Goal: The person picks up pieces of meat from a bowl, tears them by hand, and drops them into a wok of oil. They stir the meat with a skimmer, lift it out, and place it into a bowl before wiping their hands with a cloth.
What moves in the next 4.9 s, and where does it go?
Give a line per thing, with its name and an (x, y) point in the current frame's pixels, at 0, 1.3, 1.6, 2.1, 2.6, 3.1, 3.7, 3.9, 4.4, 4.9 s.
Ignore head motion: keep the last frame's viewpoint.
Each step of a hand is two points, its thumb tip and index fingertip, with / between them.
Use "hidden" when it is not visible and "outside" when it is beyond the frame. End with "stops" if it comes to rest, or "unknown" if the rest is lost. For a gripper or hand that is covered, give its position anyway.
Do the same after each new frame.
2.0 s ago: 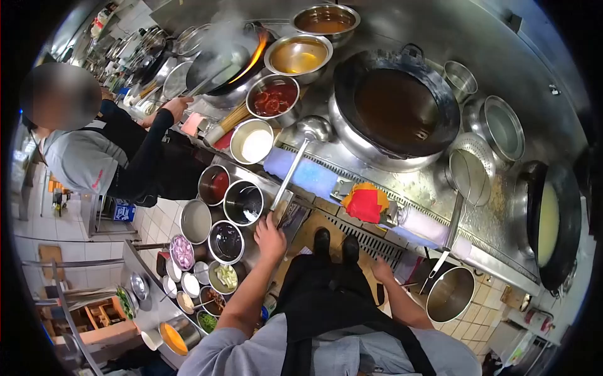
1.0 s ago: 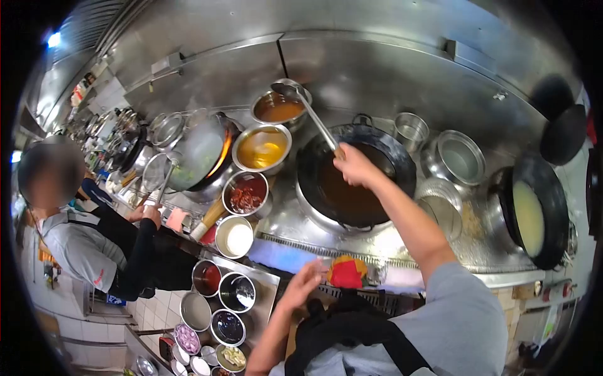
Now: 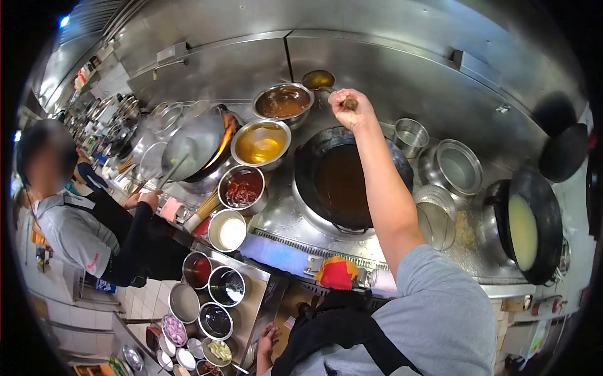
long steel ladle with wooden handle: (328, 87) (338, 221) (287, 261) (265, 251) (261, 259) stops
left hand: (273, 329)/(272, 324) (291, 320)/(293, 319) (310, 310)/(317, 306) (257, 313)/(251, 291) (291, 325)/(289, 308) (321, 316)/(324, 306) (363, 236)/(356, 236) (365, 235)/(358, 235) (358, 267)/(351, 255) outside
right hand: (344, 91)/(348, 93) (355, 321)/(363, 298) (311, 314)/(311, 298) (345, 298)/(347, 297) (351, 302)/(352, 299) (366, 331)/(367, 334) (389, 335)/(387, 330) (398, 349)/(400, 348) (395, 336)/(394, 335) outside

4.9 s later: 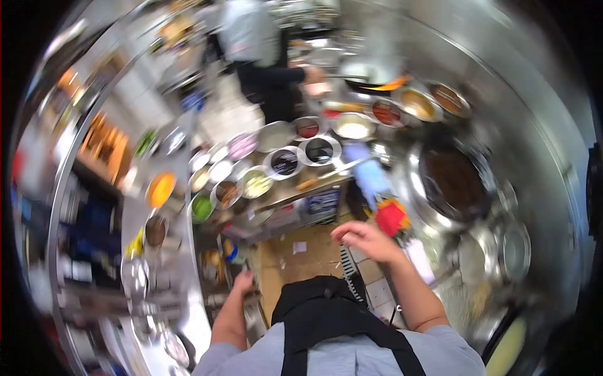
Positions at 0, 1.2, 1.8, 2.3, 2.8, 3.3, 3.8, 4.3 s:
small shallow steel bowl: hidden (173, 351) (197, 336) (200, 335) hidden hidden hidden hidden
clump of battered raw meat: hidden (173, 351) (205, 328) (194, 302) (307, 213) (457, 225) (446, 238) (445, 244)
left hand: (254, 274)/(252, 276) (184, 361)/(188, 361) (209, 348)/(208, 343) (208, 350)/(209, 347) (221, 311)/(228, 305) (355, 230)/(360, 232) (449, 224)/(444, 229) (462, 235)/(457, 239)
right hand: (345, 238)/(337, 235) (177, 352)/(174, 351) (205, 344)/(187, 335) (181, 313)/(177, 308) (321, 210)/(312, 202) (465, 228)/(464, 225) (459, 237)/(459, 236) (458, 241)/(464, 237)

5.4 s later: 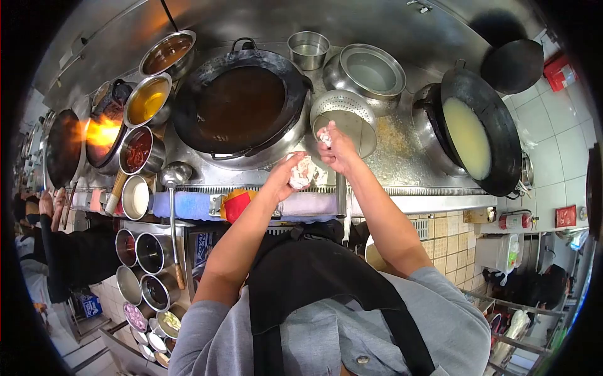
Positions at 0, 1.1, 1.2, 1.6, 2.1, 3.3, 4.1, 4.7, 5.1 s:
clump of battered raw meat: (303, 173) (279, 195) (282, 195) (295, 182) (288, 167) (288, 170) (292, 182) (284, 190) (295, 182)
left hand: (300, 155)/(305, 154) (267, 177)/(284, 175) (269, 178)/(287, 175) (286, 165)/(300, 167) (281, 154)/(294, 152) (281, 152)/(290, 156) (284, 165)/(293, 166) (265, 171)/(289, 173) (276, 163)/(301, 169)
right hand: (330, 123)/(323, 135) (268, 113)/(268, 111) (276, 110)/(277, 109) (304, 174)/(302, 164) (301, 152)/(296, 146) (323, 119)/(323, 133) (320, 115)/(313, 116) (276, 109)/(276, 104) (276, 146)/(277, 139)

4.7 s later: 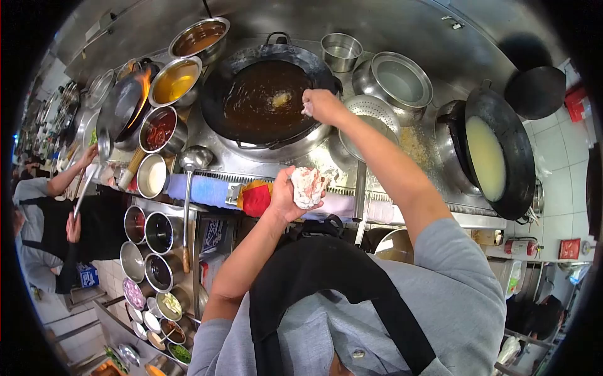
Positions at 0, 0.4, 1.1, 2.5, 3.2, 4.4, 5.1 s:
clump of battered raw meat: (308, 187) (320, 180) (331, 170) (297, 180) (318, 169) (314, 167) (271, 199)
left hand: (292, 166)/(315, 171) (304, 159)/(326, 168) (334, 157)/(338, 155) (283, 157)/(308, 163) (305, 151)/(319, 158) (307, 144)/(310, 143) (256, 184)/(270, 185)
right hand: (308, 107)/(308, 101) (306, 143)/(307, 136) (345, 138)/(339, 139) (302, 175)/(295, 161) (322, 149)/(314, 145) (340, 133)/(336, 126) (280, 122)/(277, 118)

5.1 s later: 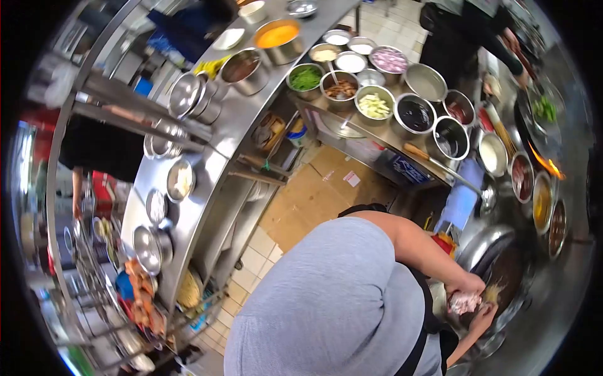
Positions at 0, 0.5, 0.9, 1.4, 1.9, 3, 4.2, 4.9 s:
clump of battered raw meat: (464, 302) (465, 314) (459, 328) (463, 340) (465, 332) (469, 320) (466, 323) (464, 308)
left hand: (479, 298)/(474, 307) (479, 316)/(474, 318) (475, 324)/(467, 331) (474, 343)/(474, 342) (479, 337)/(482, 333) (487, 313)/(475, 324) (480, 323)/(472, 330) (477, 303)/(471, 313)
right hand: (488, 305)/(490, 301) (477, 314)/(489, 302) (474, 345)/(470, 342) (478, 351)/(473, 346) (482, 368)/(482, 357) (496, 317)/(491, 314) (482, 360)/(485, 348) (480, 322)/(483, 320)

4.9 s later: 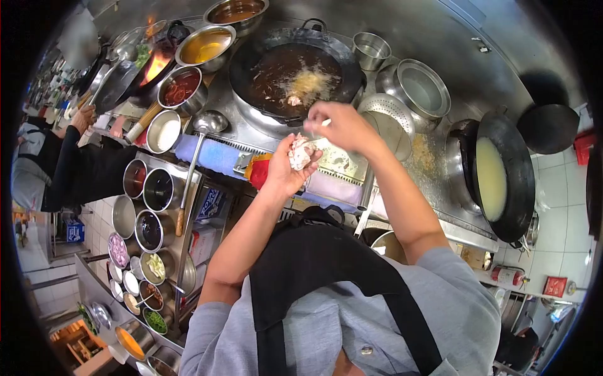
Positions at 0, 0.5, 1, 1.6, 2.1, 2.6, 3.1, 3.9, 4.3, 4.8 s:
clump of battered raw meat: (301, 152) (326, 149) (333, 147) (305, 148) (298, 158) (314, 139) (334, 130) (331, 120) (288, 102) (253, 130)
left hand: (293, 136)/(308, 139) (321, 134)/(328, 133) (342, 142)/(344, 131) (309, 143)/(312, 136) (293, 148)/(305, 146) (309, 129)/(312, 131) (321, 115)/(331, 117) (334, 112)/(332, 110) (295, 94)/(292, 94) (251, 121)/(253, 118)
right hand: (312, 127)/(313, 119) (338, 140)/(336, 131) (348, 125)/(347, 125) (367, 101)/(367, 97) (307, 99)/(313, 100) (319, 137)/(322, 128) (347, 125)/(345, 117) (342, 115)/(337, 119) (388, 96)/(380, 100) (321, 82)/(328, 94)

